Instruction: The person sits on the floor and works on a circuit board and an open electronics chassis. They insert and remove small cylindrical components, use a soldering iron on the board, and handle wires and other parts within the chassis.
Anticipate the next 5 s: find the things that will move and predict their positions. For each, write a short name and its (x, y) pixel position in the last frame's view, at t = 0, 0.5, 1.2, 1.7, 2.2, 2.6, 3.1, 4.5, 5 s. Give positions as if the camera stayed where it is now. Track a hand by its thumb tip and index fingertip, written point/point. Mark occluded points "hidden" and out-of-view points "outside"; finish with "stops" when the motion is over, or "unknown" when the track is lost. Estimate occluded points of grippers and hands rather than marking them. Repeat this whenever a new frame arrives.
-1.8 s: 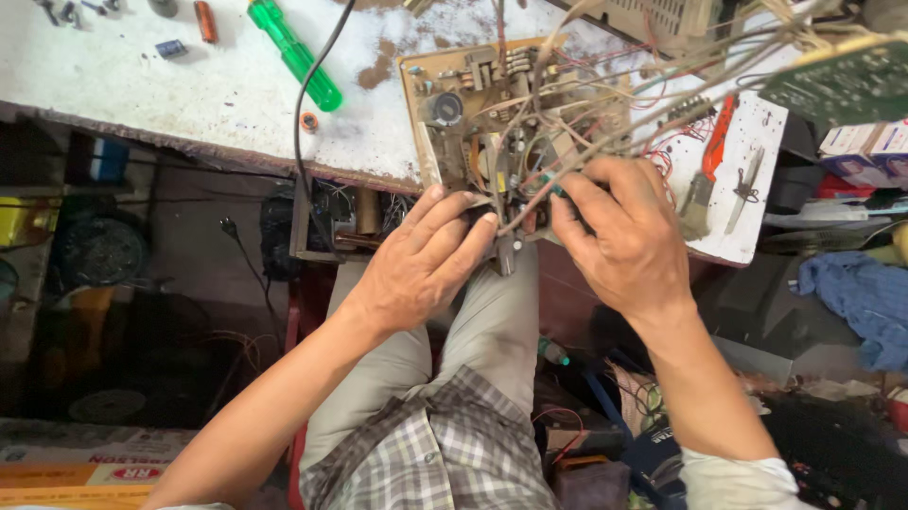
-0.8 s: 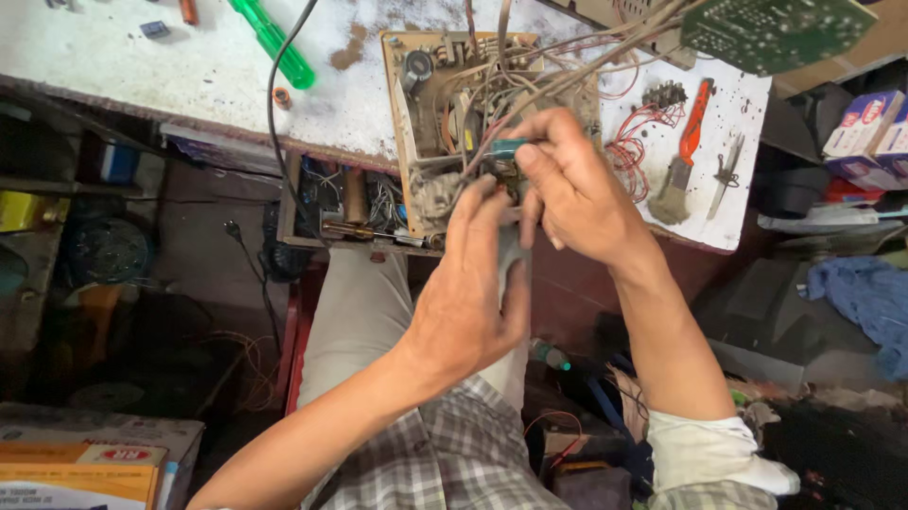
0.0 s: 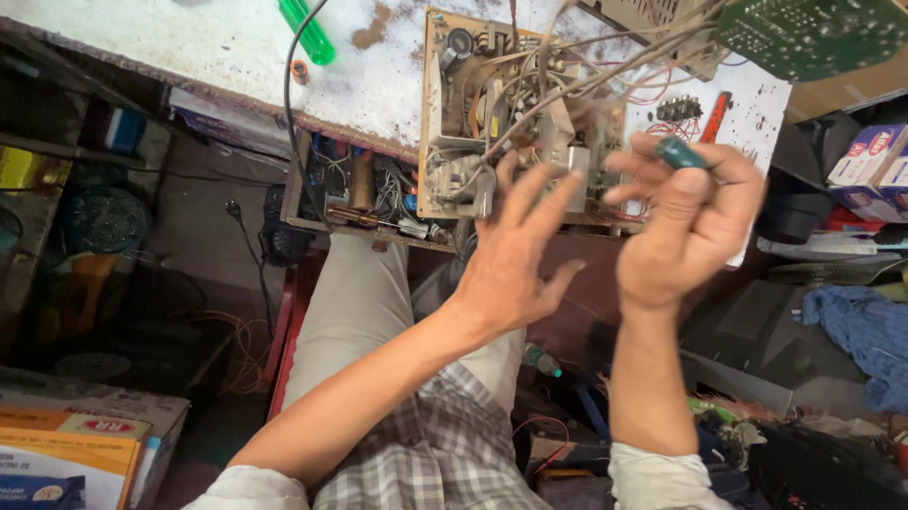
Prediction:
dusty tan circuit board: (525, 125) (529, 117) (520, 114) (515, 112) (515, 121) (515, 128) (509, 125) stops
teal cylindrical capacitor: (680, 154) (642, 167) (627, 153) (600, 160) (515, 133) (524, 121) hidden (509, 131) (532, 143)
left hand: (570, 266)/(569, 176) (545, 238)/(563, 195) (561, 228)/(587, 194) (552, 234)/(577, 196) (553, 244)/(570, 222) (544, 242)/(575, 208) stops
right hand: (683, 167)/(685, 150) (645, 176)/(658, 152) (635, 170)/(651, 139) (609, 181)/(625, 143) (525, 156)/(530, 134) (528, 144)/(545, 140) (520, 155)/(526, 130) (532, 148)/(526, 118) (551, 155)/(546, 124)

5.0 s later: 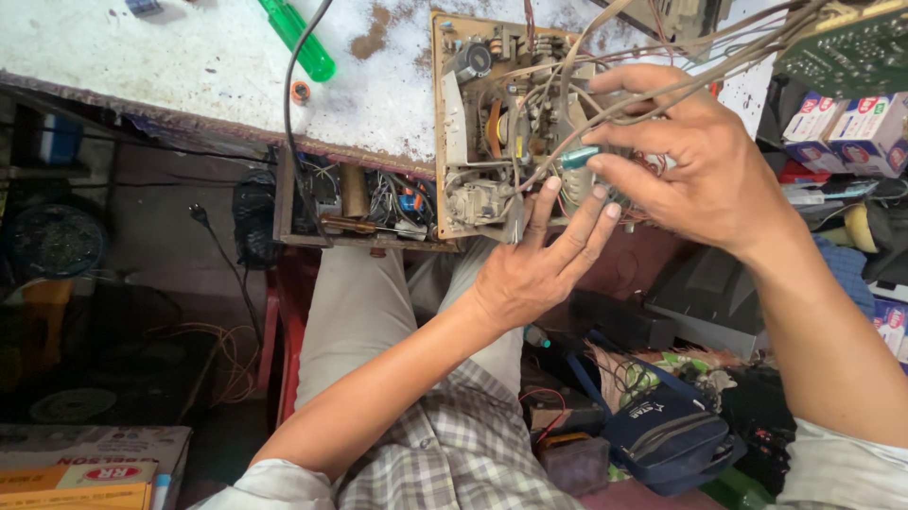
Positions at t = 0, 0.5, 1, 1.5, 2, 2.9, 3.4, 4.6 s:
teal cylindrical capacitor: (579, 157) (551, 144) (542, 143) (539, 144) (537, 146) (539, 145) (542, 145) hidden
right hand: (601, 170)/(594, 137) (564, 164)/(570, 136) (560, 161)/(564, 138) (551, 159)/(555, 133) (558, 165)/(558, 143) (559, 163)/(556, 140) (554, 147)/(573, 132) (566, 155)/(568, 137)

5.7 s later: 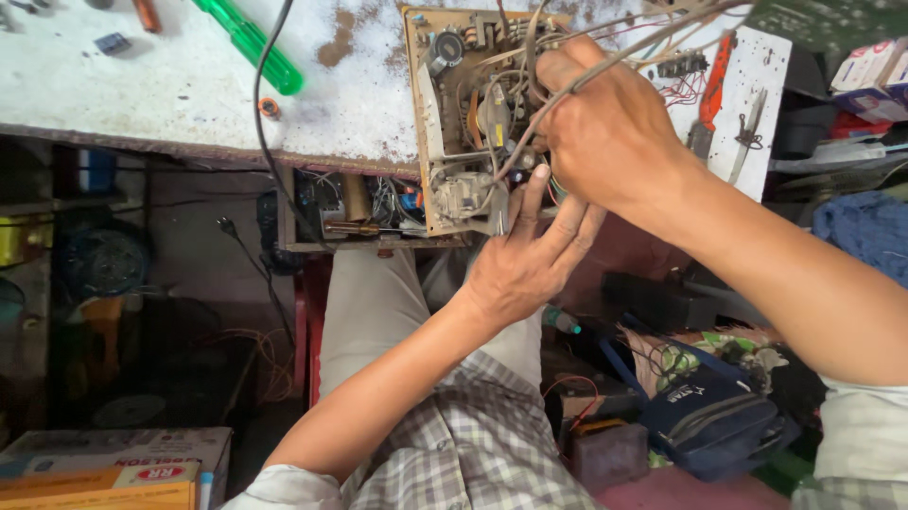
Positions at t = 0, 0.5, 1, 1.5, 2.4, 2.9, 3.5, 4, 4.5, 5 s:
dusty tan circuit board: (525, 119) (529, 138) (507, 141) stops
small orange capacitor: (270, 108) (270, 108) (276, 92) (271, 164) (279, 239) (243, 274) (23, 332) (76, 265) (162, 182) (158, 120)
yellow soldering iron: hidden outside outside outside hidden hidden outside outside outside (321, 168)
left hand: (567, 243)/(597, 199) (557, 272)/(586, 206) (412, 329)/(415, 303) (272, 292)/(240, 247) (244, 311)/(259, 278) (205, 337)/(208, 321) outside outside/(5, 325) (96, 248)/(95, 219) (85, 179)/(96, 140)
right hand: (553, 123)/(554, 110) (559, 194)/(560, 164) (276, 134)/(268, 95) (263, 201)/(250, 178) (290, 285)/(267, 260) (220, 323)/(221, 317) outside outside outside (345, 181)/(309, 153)

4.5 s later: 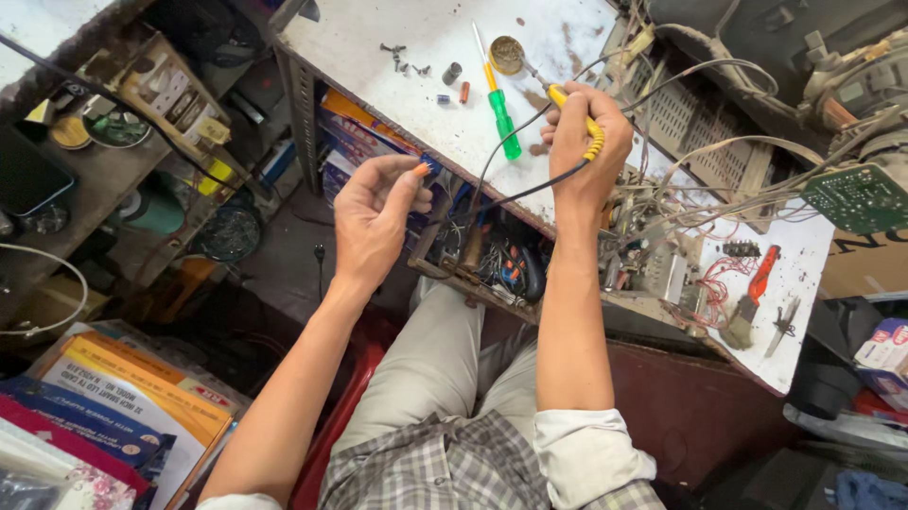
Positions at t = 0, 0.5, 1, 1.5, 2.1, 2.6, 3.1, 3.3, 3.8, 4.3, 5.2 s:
small orange capacitor: (423, 169) (434, 142) (447, 146) (448, 150) (452, 155) (455, 156) (456, 157) (454, 157) (453, 159) (441, 159) (299, 213)
yellow soldering iron: (570, 111) (570, 185) (534, 269) (537, 272) (539, 274) (536, 277) (531, 278) (531, 278) (533, 279) (517, 279) (355, 3)
left hand: (413, 175)/(418, 163) (425, 143)/(433, 130) (437, 148)/(445, 138) (438, 151)/(446, 140) (441, 157)/(448, 142) (447, 162)/(450, 145) (446, 162)/(450, 145) (444, 160)/(448, 146) (443, 162)/(448, 146) (432, 163)/(436, 148) (296, 217)/(296, 188)
right hand: (580, 98)/(560, 88) (585, 194)/(567, 175) (527, 256)/(528, 242) (533, 256)/(530, 245) (536, 259)/(532, 248) (531, 262)/(529, 251) (524, 264)/(525, 252) (525, 262)/(527, 250) (527, 265)/(526, 253) (510, 266)/(514, 253) (352, 30)/outside

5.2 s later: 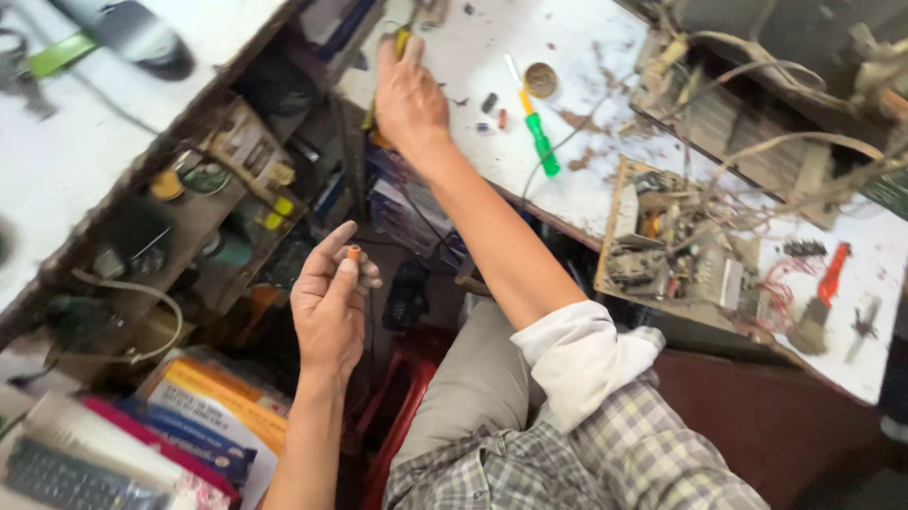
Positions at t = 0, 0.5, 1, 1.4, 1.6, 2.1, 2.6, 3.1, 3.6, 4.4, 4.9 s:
dusty tan circuit board: (674, 238) (674, 238) (674, 238) (674, 238) (674, 238) (674, 238) (674, 238) (674, 238) (674, 238) (736, 275) (729, 275)
small orange capacitor: (353, 255) (481, 180) (502, 164) (538, 101) (556, 64) (538, 73) (545, 67) (554, 58) (717, 308) (815, 375) (838, 348)
left hand: (350, 259)/(349, 231) (470, 188)/(465, 169) (486, 161)/(484, 155) (469, 166)/(450, 128) (440, 174)/(440, 153) (382, 215)/(392, 209) (381, 230)/(385, 220) (428, 258)/(431, 247) (640, 346)/(620, 318) (726, 314)/(717, 304) (710, 327)/(704, 310)
right hand: (395, 76)/(394, 26) (484, 187)/(482, 163) (513, 166)/(505, 153) (544, 108)/(537, 103) (569, 55)/(563, 45) (545, 65)/(544, 58) (546, 54)/(547, 53) (569, 52)/(557, 51) (737, 318)/(731, 306) (824, 386)/(828, 371) (842, 359)/(851, 344)

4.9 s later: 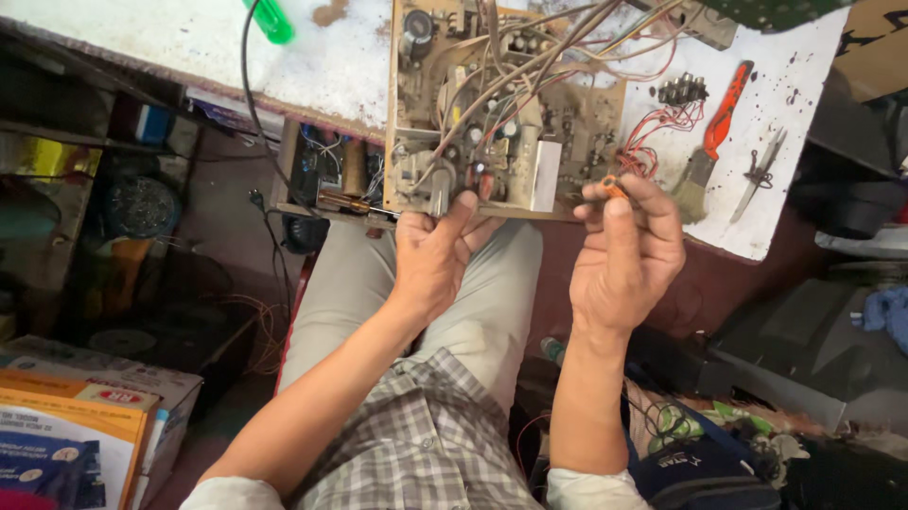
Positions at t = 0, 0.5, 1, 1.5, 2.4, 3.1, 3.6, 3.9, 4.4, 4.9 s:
dusty tan circuit board: (504, 113) (507, 105) (513, 102) (513, 100) (500, 113) (502, 109) (487, 108) stops
small orange capacitor: (614, 188) (600, 142) (603, 136) (612, 176) (550, 213) (525, 185) (466, 154) hidden hidden hidden
left hand: (466, 200)/(466, 176) (346, 179)/(332, 157) (410, 50)/(411, 5) (406, 87)/outside (401, 109)/outside (394, 121)/(395, 0) (388, 121)/(382, 2) stops
right hand: (619, 203)/(630, 179) (607, 159)/(617, 138) (607, 154)/(612, 135) (618, 193)/(634, 174) (555, 232)/(565, 204) (528, 197)/(539, 174) (470, 170)/(480, 153) (470, 151)/(478, 132) (471, 142)/(474, 123) (473, 135)/(484, 124)

